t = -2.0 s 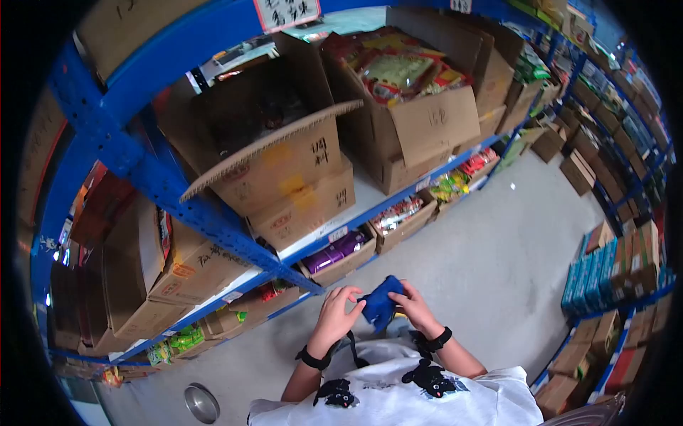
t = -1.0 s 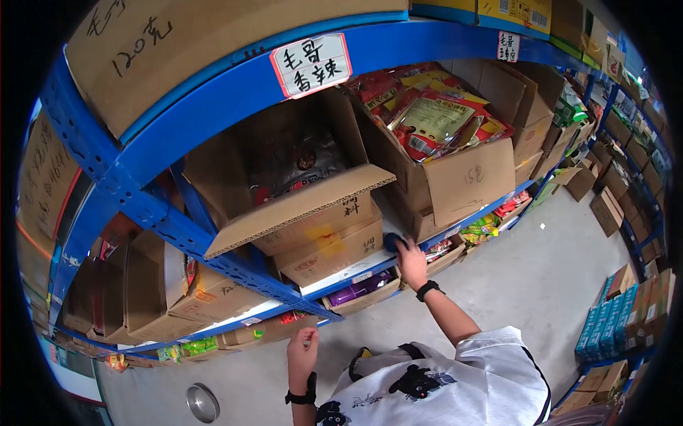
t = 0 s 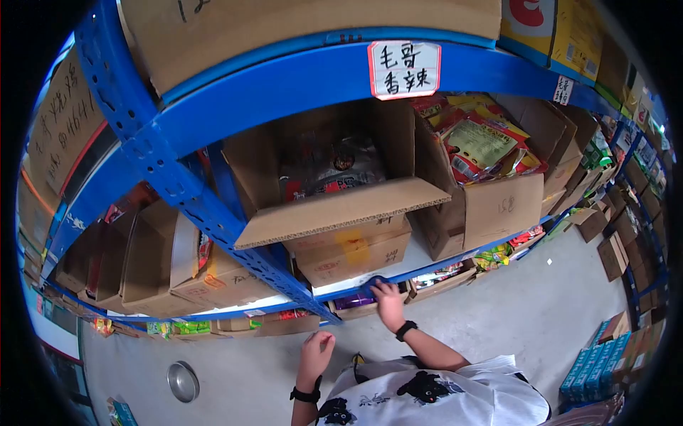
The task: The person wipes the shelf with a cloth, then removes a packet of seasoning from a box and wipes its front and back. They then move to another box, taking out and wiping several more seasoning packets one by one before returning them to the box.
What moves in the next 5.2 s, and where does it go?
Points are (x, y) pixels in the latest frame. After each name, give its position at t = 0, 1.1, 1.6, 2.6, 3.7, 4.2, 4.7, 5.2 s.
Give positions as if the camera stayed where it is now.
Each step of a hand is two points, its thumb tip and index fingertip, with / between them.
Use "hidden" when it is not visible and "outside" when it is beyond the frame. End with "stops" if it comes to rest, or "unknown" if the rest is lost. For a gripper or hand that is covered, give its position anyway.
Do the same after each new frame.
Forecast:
blue cloth: (372, 286) (365, 283) (403, 272) (423, 256) (385, 312) (417, 277) (398, 302) (440, 313)
left hand: (334, 339)/(332, 338) (346, 309)/(338, 287) (350, 306)/(344, 288) (348, 309)/(346, 288) (357, 313)/(346, 287) (357, 312)/(346, 287) (382, 325)/(378, 306) (426, 304)/(426, 305)
right hand: (382, 298)/(375, 288) (364, 298)/(354, 285) (399, 285)/(399, 271) (414, 271)/(414, 250) (401, 306)/(398, 297) (420, 279)/(435, 270) (406, 304)/(398, 287) (457, 322)/(458, 300)

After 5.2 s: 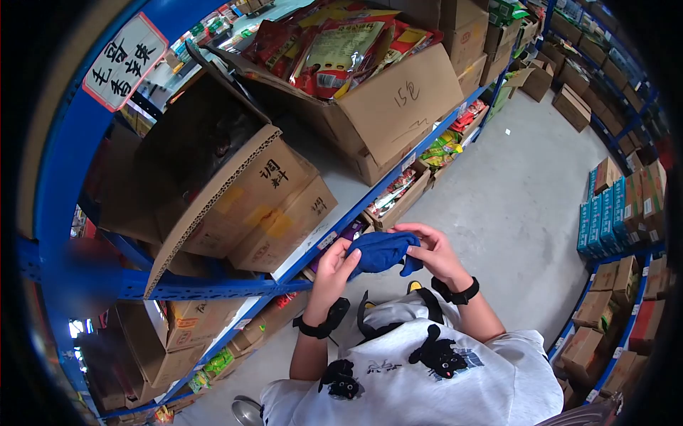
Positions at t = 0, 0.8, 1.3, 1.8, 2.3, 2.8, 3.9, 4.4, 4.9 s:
blue cloth: (382, 251) (355, 256) (370, 254) (361, 251) (345, 284) (340, 274) (397, 149) (159, 180) (192, 138)
brown cardboard box flap: (210, 200) (210, 200) (210, 200) (210, 200) (210, 200) (210, 200) (237, 223) (246, 218) (247, 218)
left hand: (360, 250)/(361, 250) (323, 264)/(334, 248) (346, 271)/(349, 260) (336, 264)/(338, 254) (297, 283)/(314, 279) (309, 289)/(324, 285) (211, 295)/(204, 273) (248, 274)/(228, 262) (254, 269)/(240, 248)
right hand: (408, 252)/(398, 226) (381, 231)/(379, 225) (377, 250)/(376, 204) (394, 240)/(389, 206) (404, 237)/(372, 221) (359, 281)/(344, 252) (454, 125)/(435, 84) (165, 160)/(145, 138) (197, 167)/(188, 148)

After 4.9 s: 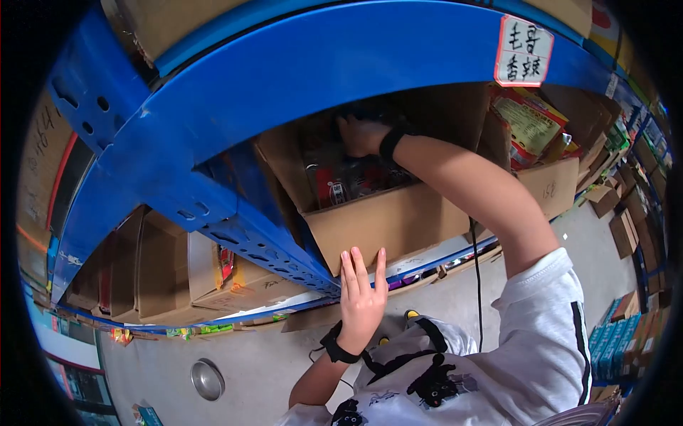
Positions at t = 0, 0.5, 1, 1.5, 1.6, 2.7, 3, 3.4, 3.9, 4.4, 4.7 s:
blue cloth: (357, 115) (330, 139) (376, 160) (423, 273) (426, 282) (416, 222) (398, 226) (430, 193) (403, 292) (451, 246) (425, 296)
silver seasoning packet: (352, 170) (356, 169) (359, 169) (372, 249) (380, 256) (393, 258) (389, 255) (382, 259) (386, 244) (377, 239) (380, 233)
brown cardboard box flap: (386, 224) (384, 223) (391, 229) (467, 213) stops
left hand: (377, 277)/(381, 252) (370, 276)/(371, 254) (367, 283)/(367, 260) (328, 301)/(330, 271) (338, 300)/(337, 271) (389, 292)/(363, 267) (388, 286)/(363, 265) (381, 291)/(355, 270) (324, 306)/(350, 269) (372, 278)/(354, 255) (374, 278)/(358, 256)
right hand: (349, 146)/(343, 121) (342, 155)/(340, 149) (352, 129)/(349, 127) (447, 304)/(448, 302) (448, 309)/(450, 309) (416, 252)/(401, 219) (398, 265)/(374, 241) (421, 218)/(411, 188) (411, 325)/(378, 317) (466, 264)/(448, 242) (448, 306)/(424, 300)

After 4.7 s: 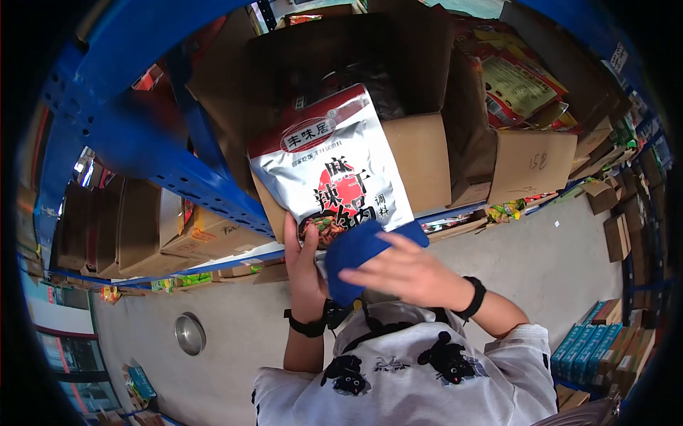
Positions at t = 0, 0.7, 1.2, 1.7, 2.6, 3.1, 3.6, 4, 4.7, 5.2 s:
blue cloth: (363, 252) (442, 243) (450, 223) (354, 99) (384, 191) (517, 218) (576, 240) (578, 233) (576, 187) (581, 214)
silver seasoning packet: (333, 181) (352, 199) (384, 135) (324, 91) (362, 104) stops
red and yellow seasoning packet: (518, 91) (518, 91) (518, 91) (518, 91) (518, 91) (518, 91) (518, 91) (521, 87) (558, 120) (554, 169)
brown cardboard box flap: (416, 162) (416, 162) (286, 194) (326, 185) (309, 190) (386, 164) stops
left hand: (312, 226)/(304, 202) (314, 235)/(307, 208) (313, 229)/(322, 199) (318, 231)/(323, 198) (329, 247)/(337, 219) (420, 265)/(426, 264) (544, 170)/(543, 149) (524, 111)/(520, 85) (558, 166)/(549, 157) (546, 189)/(535, 184)
right hand: (392, 269)/(358, 256) (436, 216)/(424, 194) (414, 115)/(405, 114) (337, 57)/(331, 59) (378, 149)/(356, 115) (536, 193)/(517, 163) (588, 231)/(579, 223) (591, 228)/(581, 219) (589, 180)/(574, 169) (577, 217)/(563, 182)

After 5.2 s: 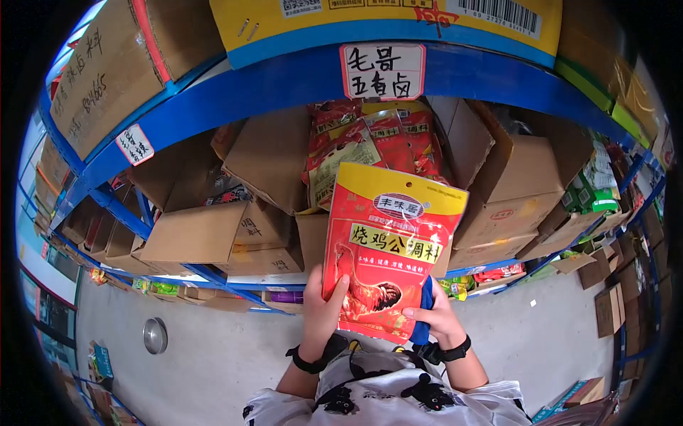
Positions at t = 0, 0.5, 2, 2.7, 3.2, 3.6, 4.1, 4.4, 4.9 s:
blue cloth: (425, 311) (430, 307) (380, 292) (458, 254) (391, 265) (417, 268) (420, 276) (438, 279) (451, 283)
red and yellow seasoning packet: (390, 253) (402, 239) (387, 260) (349, 265) (371, 266) (292, 239) (292, 194) (302, 162) (381, 157)
left hand: (347, 275)/(341, 269) (408, 317)/(397, 271) (324, 303)/(354, 294) (286, 286)/(317, 271) (308, 295)/(339, 282) (252, 283)/(250, 259) (262, 206)/(235, 174) (255, 127)/(280, 122) (364, 197)/(356, 155)
right hand: (405, 313)/(408, 269) (404, 311)/(409, 270) (376, 329)/(361, 316) (436, 287)/(455, 247) (396, 291)/(375, 279) (429, 264)/(424, 235) (431, 276)/(423, 254) (446, 281)/(440, 259) (457, 285)/(453, 264)

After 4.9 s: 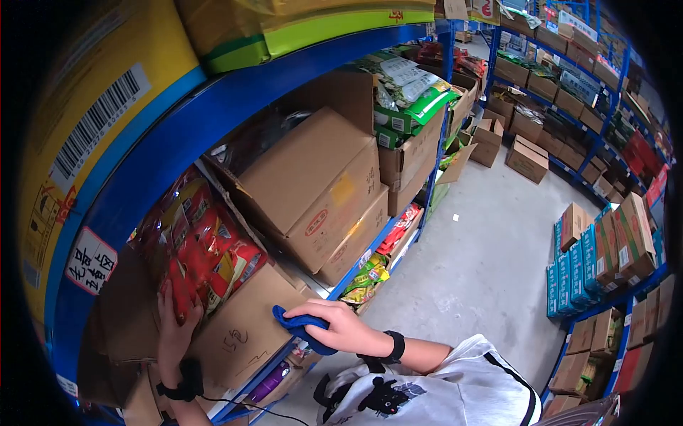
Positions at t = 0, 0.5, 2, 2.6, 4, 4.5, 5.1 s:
blue cloth: (305, 329) (303, 323) (305, 314) hidden (281, 305) (327, 281) (270, 334)
red and yellow seasoning packet: (192, 261) (191, 273) (191, 230) stops
red and yellow seasoning packet: hidden hidden (172, 293) (250, 340) (367, 347) (308, 351) (266, 340)
left hand: (199, 311)/(171, 281) (193, 330)/(167, 298) (189, 318)/(179, 309) (298, 393)/(290, 384) (340, 365)/(353, 350) (268, 363)/(277, 348) (244, 366)/(257, 346)
right hand: (313, 326)/(293, 314) (307, 313)/(292, 301) (317, 291)/(307, 282) (305, 333)/(262, 335) (330, 343)/(292, 349) (335, 293)/(314, 290) (281, 362)/(257, 351)

